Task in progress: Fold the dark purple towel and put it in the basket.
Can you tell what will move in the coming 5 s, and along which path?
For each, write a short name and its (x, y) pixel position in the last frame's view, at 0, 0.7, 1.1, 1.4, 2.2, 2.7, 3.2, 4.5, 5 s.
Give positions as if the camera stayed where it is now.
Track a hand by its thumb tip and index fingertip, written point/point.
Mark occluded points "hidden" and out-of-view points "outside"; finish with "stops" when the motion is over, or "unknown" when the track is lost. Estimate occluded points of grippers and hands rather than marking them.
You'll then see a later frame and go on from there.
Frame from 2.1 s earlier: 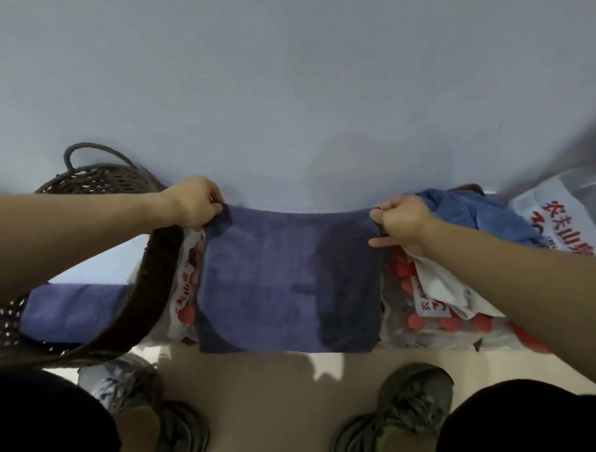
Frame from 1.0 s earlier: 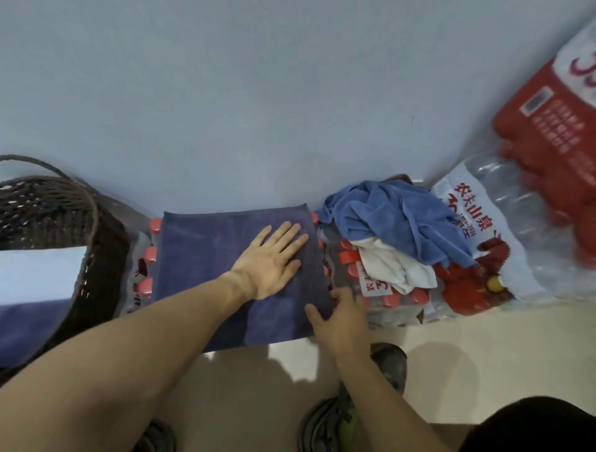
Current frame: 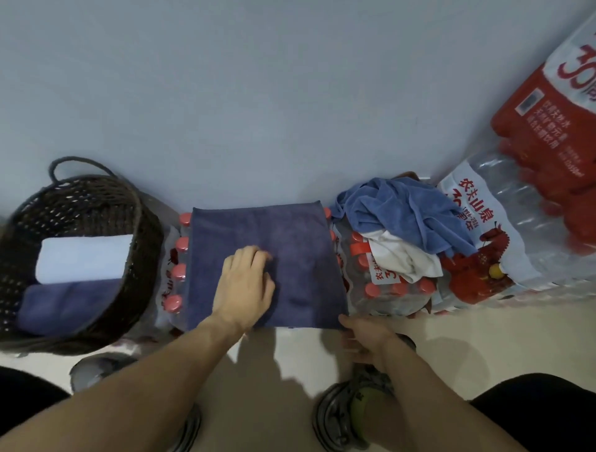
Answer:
dark purple towel: (268, 266) (259, 266) (255, 272) (252, 260) (228, 257) (238, 276) (253, 279) (260, 273) (259, 275)
left hand: (265, 276)/(266, 263) (206, 321)/(199, 332) (180, 306)/(181, 308) (196, 285)/(184, 282) (173, 257)/(160, 261) (162, 296)/(166, 296) (176, 258)/(177, 264) (198, 256)/(194, 239) (199, 270)/(182, 249)
right hand: (336, 318)/(339, 324) (281, 293)/(282, 284) (183, 346)/(203, 306) (207, 290)/(205, 295) (272, 312)/(268, 308) (340, 306)/(337, 297) (329, 260)/(331, 266) (307, 247)/(311, 228) (323, 265)/(320, 254)

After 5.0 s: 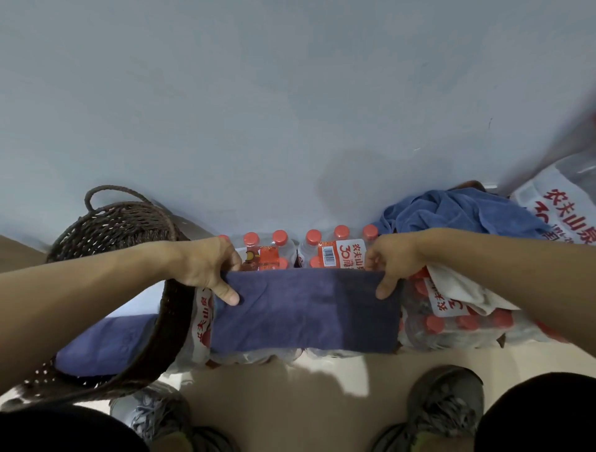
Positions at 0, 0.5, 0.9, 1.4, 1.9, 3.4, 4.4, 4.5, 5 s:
dark purple towel: (305, 311) (311, 300) (310, 306) (315, 291) (329, 291) (308, 317) (321, 317) (320, 315) (345, 311)
left hand: (239, 306)/(220, 283) (216, 313)/(219, 320) (228, 285)/(228, 288) (300, 292)/(288, 262) (315, 297)/(304, 263) (274, 289)/(276, 283) (299, 311)/(287, 288) (299, 305)/(295, 282) (317, 277)/(306, 281)
right hand: (377, 296)/(371, 281) (409, 271)/(400, 277) (375, 264)/(380, 271) (363, 246)/(371, 254) (392, 245)/(403, 252) (301, 308)/(294, 281) (310, 298)/(265, 256) (311, 298)/(291, 269) (355, 270)/(354, 269)

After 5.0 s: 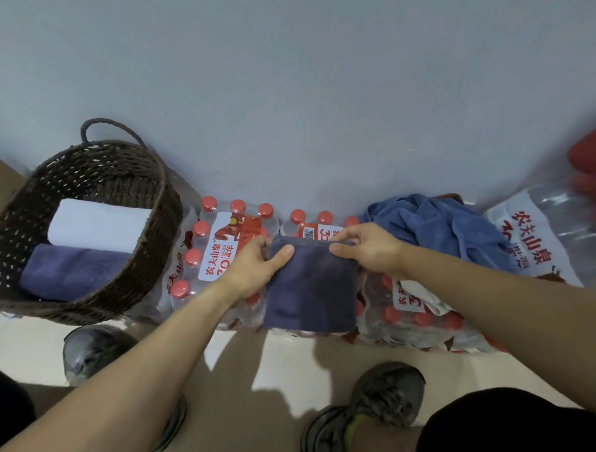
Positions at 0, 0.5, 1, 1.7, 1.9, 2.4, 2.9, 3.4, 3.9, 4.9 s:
dark purple towel: (312, 285) (313, 283) (315, 278) (318, 278) (318, 278) (319, 282) (338, 278) (243, 236) (126, 182) (131, 183)
left hand: (292, 248)/(282, 252) (316, 315)/(305, 292) (297, 295)/(298, 284) (298, 253)/(284, 265) (301, 250)/(283, 264) (303, 258)/(280, 271) (349, 262)/(332, 246) (218, 199)/(225, 202) (67, 165)/(79, 157) (66, 170)/(88, 163)
right hand: (329, 249)/(329, 249) (318, 306)/(319, 296) (332, 317)/(331, 295) (340, 268)/(349, 270) (341, 264)/(351, 269) (340, 268)/(353, 284) (357, 293)/(356, 239) (256, 246)/(262, 247) (126, 177)/(143, 174) (139, 168)/(143, 168)

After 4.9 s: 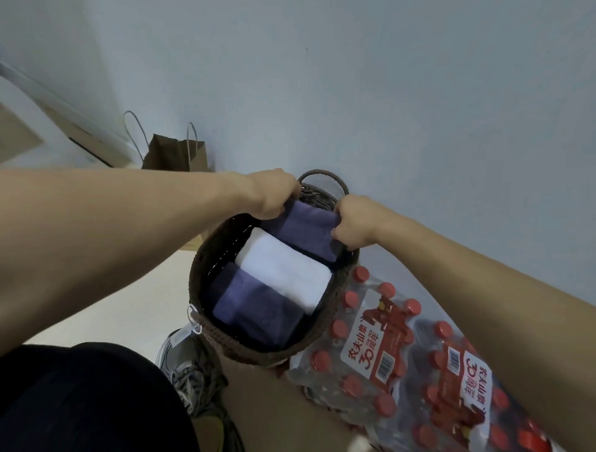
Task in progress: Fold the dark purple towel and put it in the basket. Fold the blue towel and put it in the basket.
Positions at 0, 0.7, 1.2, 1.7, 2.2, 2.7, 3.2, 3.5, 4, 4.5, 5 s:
dark purple towel: (307, 228) (306, 233) (298, 230) (295, 229) stops
blue towel: hidden hidden hidden hidden outside outside (530, 393) (473, 371) (476, 352) (506, 392) (519, 397)
left hand: (278, 204)/(292, 202) (287, 244)/(286, 225) (287, 249)/(291, 221) (469, 311)/(454, 305) outside outside (561, 362)/(552, 335) (519, 318)/(508, 316) (500, 294)/(469, 302) (550, 344)/(510, 339) outside/(517, 295)
right hand: (343, 232)/(345, 233) (317, 229)/(330, 215) (298, 256)/(308, 231) (547, 381)/(548, 374) outside outside (549, 381)/(557, 332) (491, 354)/(497, 330) outside outside (573, 365)/(546, 359)

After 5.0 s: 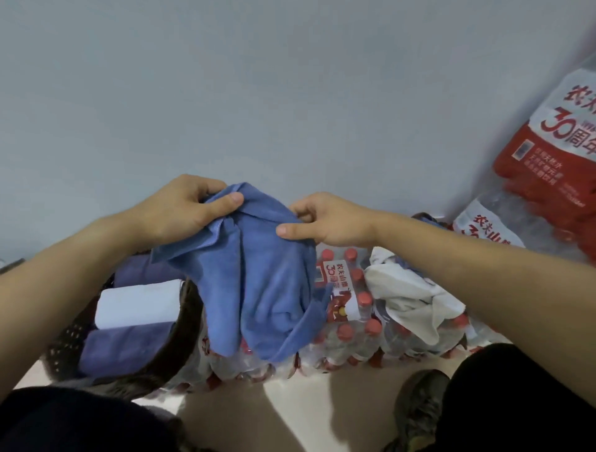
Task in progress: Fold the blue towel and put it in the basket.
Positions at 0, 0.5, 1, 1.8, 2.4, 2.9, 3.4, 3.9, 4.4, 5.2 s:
blue towel: (256, 270) (267, 229) (293, 239) (268, 273) (268, 267) (282, 250) (294, 272) (304, 259) (309, 283) (272, 323)
left hand: (245, 193)/(230, 217) (233, 190)/(224, 216) (230, 200)/(218, 221) (248, 237)/(240, 225) (252, 204)/(245, 210) (253, 226)/(240, 235) (301, 214)/(293, 219) (275, 208)/(266, 221) (296, 227)/(291, 247) (262, 333)/(261, 305)
right hand: (279, 232)/(283, 238) (295, 196)/(306, 198) (330, 183)/(349, 186) (326, 232)/(338, 223) (308, 262)/(308, 252) (334, 202)/(333, 214) (286, 205)/(294, 216) (327, 198)/(324, 206) (302, 228)/(314, 237) (266, 344)/(282, 301)

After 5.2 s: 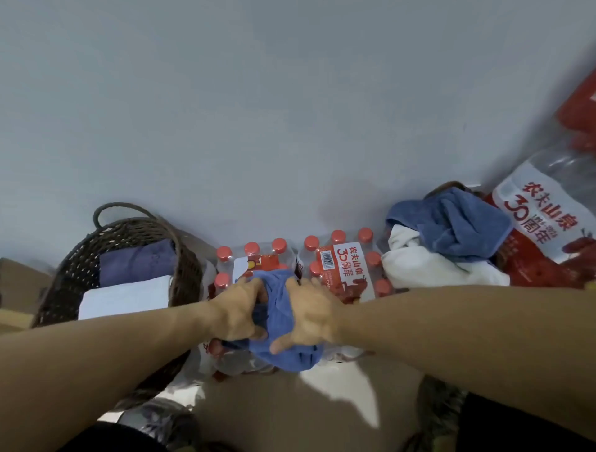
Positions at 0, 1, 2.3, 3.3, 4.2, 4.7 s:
blue towel: (276, 322) (301, 333) (308, 303) (309, 318) (294, 321) (291, 323)
left hand: (264, 334)/(262, 302) (250, 284)/(239, 286) (276, 291)/(275, 276) (266, 328)/(256, 334) (251, 372)/(237, 377) (242, 376)/(214, 392)
right hand: (269, 347)/(287, 294) (359, 292)/(354, 287) (352, 248)/(352, 242) (267, 276)/(257, 264) (256, 287)/(237, 253) (248, 280)/(232, 255)

